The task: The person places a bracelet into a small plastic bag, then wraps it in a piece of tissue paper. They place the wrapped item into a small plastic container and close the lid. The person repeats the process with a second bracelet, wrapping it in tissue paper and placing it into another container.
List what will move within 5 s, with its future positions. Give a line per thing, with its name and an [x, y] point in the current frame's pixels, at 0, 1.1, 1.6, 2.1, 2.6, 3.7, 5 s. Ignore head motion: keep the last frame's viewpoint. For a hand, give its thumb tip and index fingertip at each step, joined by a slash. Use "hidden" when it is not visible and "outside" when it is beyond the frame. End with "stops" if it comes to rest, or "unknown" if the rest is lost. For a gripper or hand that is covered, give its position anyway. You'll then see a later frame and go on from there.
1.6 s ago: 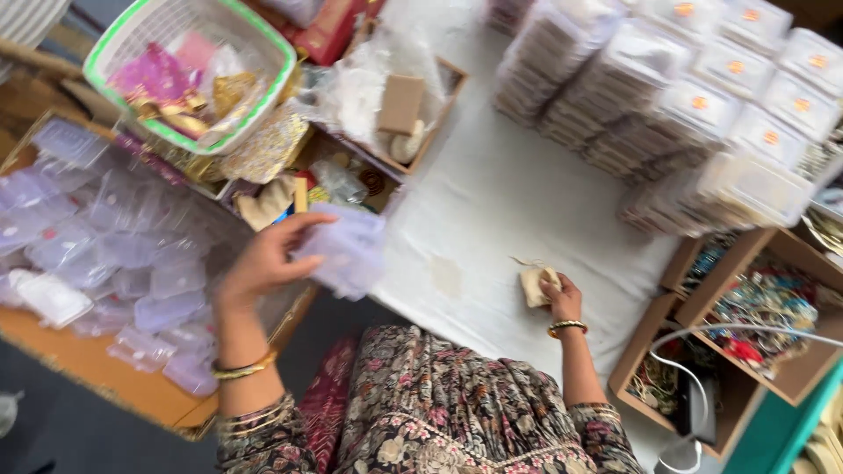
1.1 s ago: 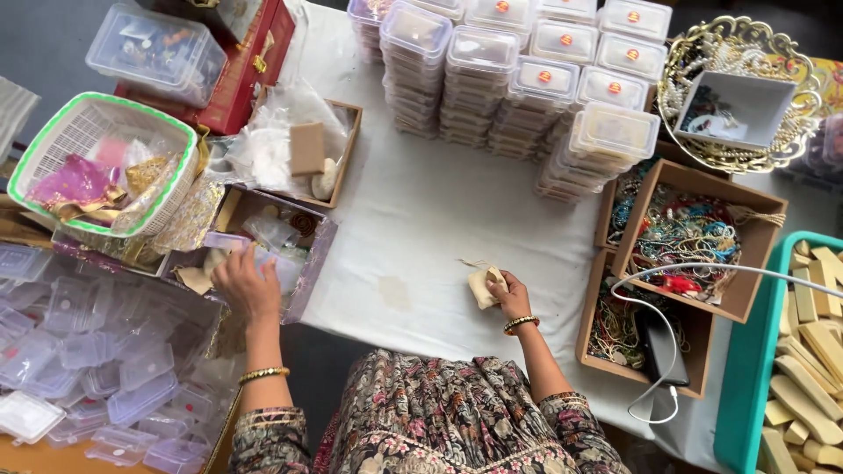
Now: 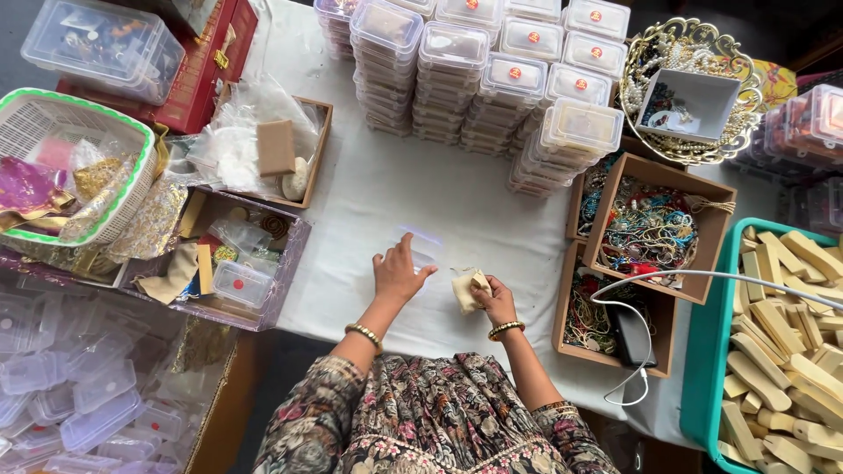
small beige cloth pouch: [468, 290] [442, 245] [448, 254] [452, 249] [451, 247] [450, 236] [449, 237]
small clear plastic container with hinged lid: [418, 253] [449, 244] [451, 242] [447, 240] [443, 238] [455, 227] [451, 228]
left hand: [434, 266]/[411, 239] [414, 268]/[430, 243] [441, 263]/[444, 247] [435, 254]/[439, 252] [436, 262]/[441, 259] [448, 257]/[454, 253] [447, 273]/[457, 249]
right hand: [472, 287]/[472, 279] [456, 250]/[448, 244] [457, 262]/[452, 253] [466, 256]/[462, 252] [470, 246]/[469, 244] [473, 276]/[467, 255] [471, 268]/[469, 242]

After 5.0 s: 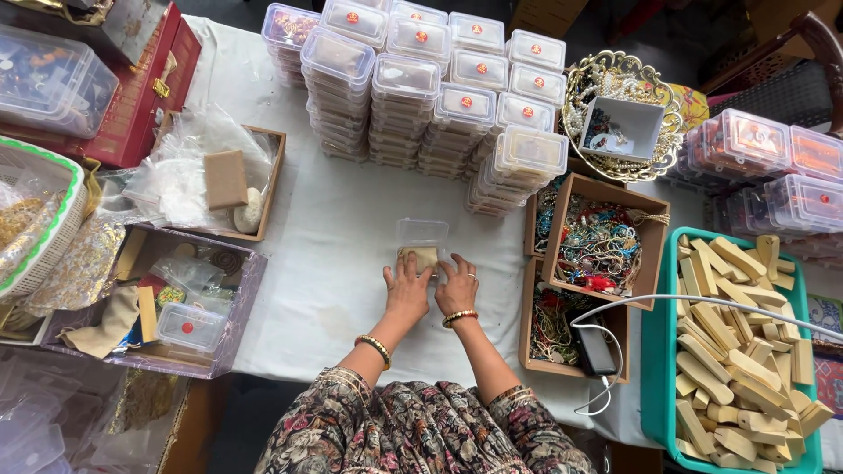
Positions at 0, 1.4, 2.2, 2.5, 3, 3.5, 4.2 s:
left hand: [420, 294]/[429, 269] [413, 271]/[420, 248] [413, 272]/[424, 249] [409, 271]/[424, 255] [422, 291]/[425, 268] [389, 257]/[386, 243] [404, 280]/[413, 252]
right hand: [444, 287]/[441, 261] [424, 287]/[432, 263] [436, 292]/[432, 266] [442, 277]/[439, 256] [440, 294]/[436, 261] [436, 257]/[439, 245] [432, 288]/[427, 259]

